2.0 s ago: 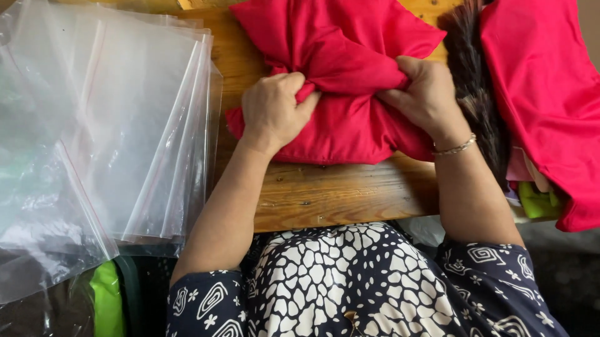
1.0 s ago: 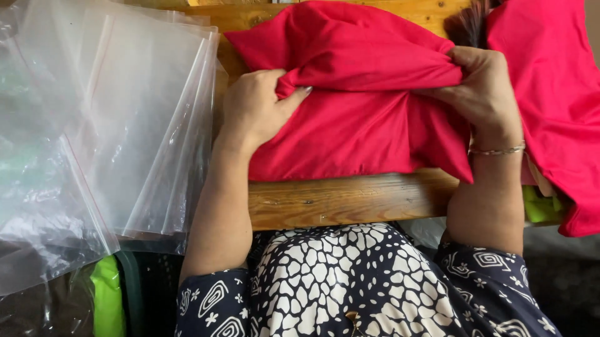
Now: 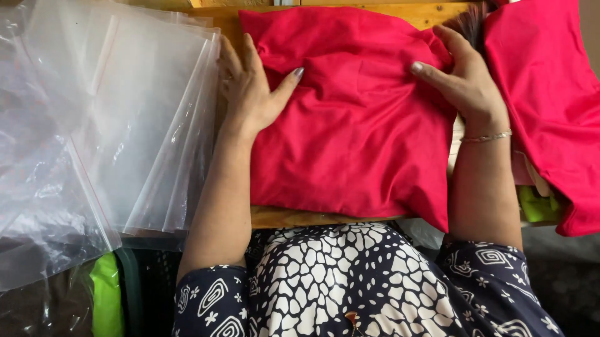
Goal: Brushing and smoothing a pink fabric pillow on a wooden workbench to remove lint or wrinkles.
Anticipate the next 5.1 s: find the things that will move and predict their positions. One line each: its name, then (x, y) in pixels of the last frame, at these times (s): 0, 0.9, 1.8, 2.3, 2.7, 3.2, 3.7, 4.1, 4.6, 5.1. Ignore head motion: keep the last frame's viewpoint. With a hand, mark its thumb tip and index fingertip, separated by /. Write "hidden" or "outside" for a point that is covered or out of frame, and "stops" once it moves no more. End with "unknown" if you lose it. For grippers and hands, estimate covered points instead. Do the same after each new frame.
pink fabric pillow: (349, 114) (372, 83) (355, 95) (368, 125) (373, 116) (386, 106) (356, 116) stops
dark feather duster: (473, 28) (473, 28) (473, 28) (473, 28) (473, 28) (473, 28) (473, 28) (478, 84) (329, 113) (401, 77)
left hand: (303, 74)/(249, 38) (296, 147)/(286, 127) (333, 113)/(311, 65) (345, 117)/(321, 83) (358, 147)/(323, 124) (348, 103)/(334, 66) (328, 97)/(289, 50) (339, 116)/(306, 61) (328, 118)/(306, 84) (338, 122)/(309, 66)
right hand: (407, 72)/(432, 32) (423, 195)/(443, 175) (365, 120)/(372, 81) (407, 114)/(436, 85) unknown

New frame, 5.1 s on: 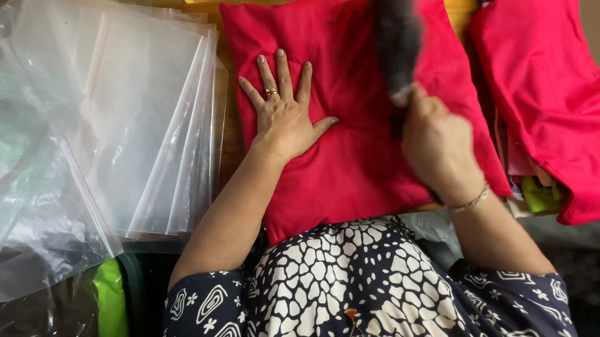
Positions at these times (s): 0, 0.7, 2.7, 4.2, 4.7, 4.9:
pink fabric pillow: (358, 110) (394, 128) (356, 104) (361, 114) (359, 128) (354, 118)
dark feather duster: (400, 70) (331, 84) hidden (422, 69) stops
left hand: (337, 118)/(306, 61) (368, 131)/(353, 77) (312, 103)/(289, 110) (374, 88)/(366, 44) (362, 113)/(354, 74) (361, 94)/(341, 46)
right hand: (412, 117)/(411, 92) (375, 125)/(367, 93) unknown

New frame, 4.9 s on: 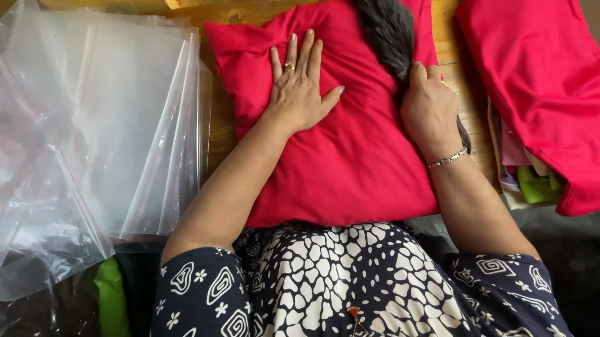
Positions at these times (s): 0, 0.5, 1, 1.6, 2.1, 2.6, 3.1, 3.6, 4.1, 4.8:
pink fabric pillow: (333, 117) (333, 132) (338, 131) (343, 123) (342, 120) (342, 118) (339, 119) (336, 114) (340, 112) (352, 110)
dark feather duster: (401, 64) (396, 66) (394, 64) (392, 64) (379, 61) (424, 48) (427, 48) (399, 59) (401, 61) (404, 59)
left hand: (342, 92)/(320, 45) (346, 118)/(333, 80) (341, 94)/(323, 65) (338, 76)/(328, 78) (333, 79)/(324, 50) (328, 71)/(306, 32) (336, 73)/(309, 34) (335, 104)/(312, 63) (292, 50)/(285, 44) (332, 97)/(335, 88)
right hand: (419, 90)/(417, 84) (413, 93)/(411, 89) (412, 93)/(411, 84) (413, 92)/(411, 87) (409, 92)/(403, 64) (436, 78)/(437, 53) (413, 72)/(431, 56) (406, 84)/(416, 80) (411, 85)/(420, 79) (412, 84)/(420, 80)

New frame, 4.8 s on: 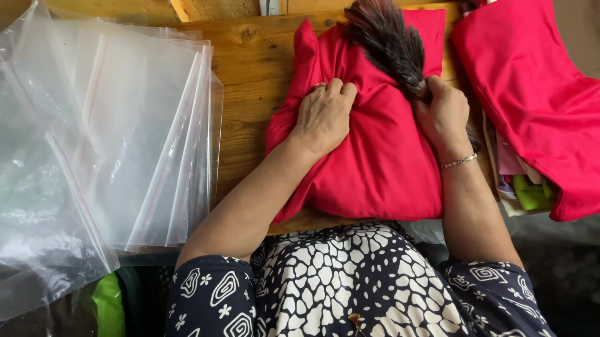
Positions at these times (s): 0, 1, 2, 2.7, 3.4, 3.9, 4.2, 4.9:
pink fabric pillow: (361, 120) (356, 118) (358, 119) (352, 119) (353, 118) (352, 119) (358, 123) (358, 153)
dark feather duster: (408, 73) (409, 72) (408, 72) (407, 72) (405, 71) (406, 72) (430, 58) (395, 74)
left hand: (341, 107)/(344, 99) (319, 74)/(318, 64) (312, 92)/(318, 85) (358, 104)/(340, 67) (353, 107)/(345, 60) (356, 105)/(340, 66) (355, 91)/(330, 82) (352, 109)/(325, 114)
right hand: (416, 96)/(423, 93) (414, 94)/(431, 101) (414, 98)/(430, 102) (414, 97)/(429, 102) (414, 102)/(421, 94) (416, 98)/(425, 98) (436, 79)/(444, 70) (424, 102)/(411, 72)

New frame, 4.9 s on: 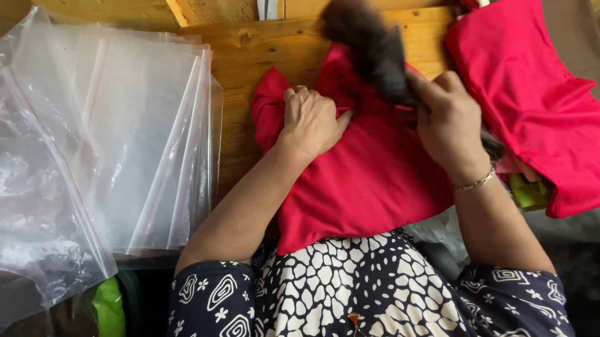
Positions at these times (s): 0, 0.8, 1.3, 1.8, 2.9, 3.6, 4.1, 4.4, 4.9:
pink fabric pillow: (356, 154) (356, 148) (355, 145) (364, 101) (363, 126) (359, 133) (372, 102) (354, 112) (356, 112)
dark feather duster: (392, 77) (419, 68) (442, 120) hidden (380, 102) (450, 108) (391, 91) (356, 81) (444, 61)
left hand: (351, 112)/(324, 117) (345, 110)/(321, 128) (330, 90)/(313, 96) (268, 102)/(260, 76) (341, 101)/(327, 70) (351, 96)/(323, 57) (324, 122)/(300, 128) (327, 88)/(308, 40) (346, 102)/(339, 65)
right hand: (421, 104)/(407, 75) (432, 90)/(424, 81) (447, 164)/(451, 132) unknown

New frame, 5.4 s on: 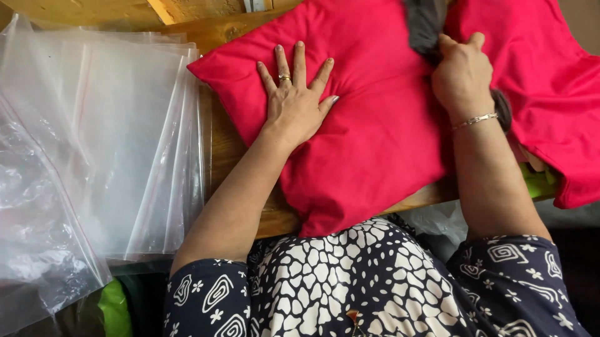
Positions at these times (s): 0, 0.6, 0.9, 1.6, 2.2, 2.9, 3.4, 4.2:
pink fabric pillow: (345, 105) (345, 105) (345, 105) (346, 115) (333, 122) (332, 129) (334, 121) (334, 121)
dark feather duster: (433, 39) (408, 62) (418, 66) (403, 87) (406, 121) (335, 118) (434, 55) (461, 73)
left hand: (335, 96)/(330, 56) (335, 92)/(323, 56) (336, 92)/(323, 57) (331, 97)/(311, 73) (315, 98)/(289, 99) (316, 103)/(295, 55) (323, 104)/(294, 64) (323, 107)/(296, 69)
right hand: (451, 63)/(434, 45) (435, 90)/(422, 62) (433, 100)/(430, 67) (425, 122)/(420, 89) (402, 163)/(418, 123) (388, 132)/(362, 103) (445, 84)/(436, 54) (476, 106)/(480, 77)

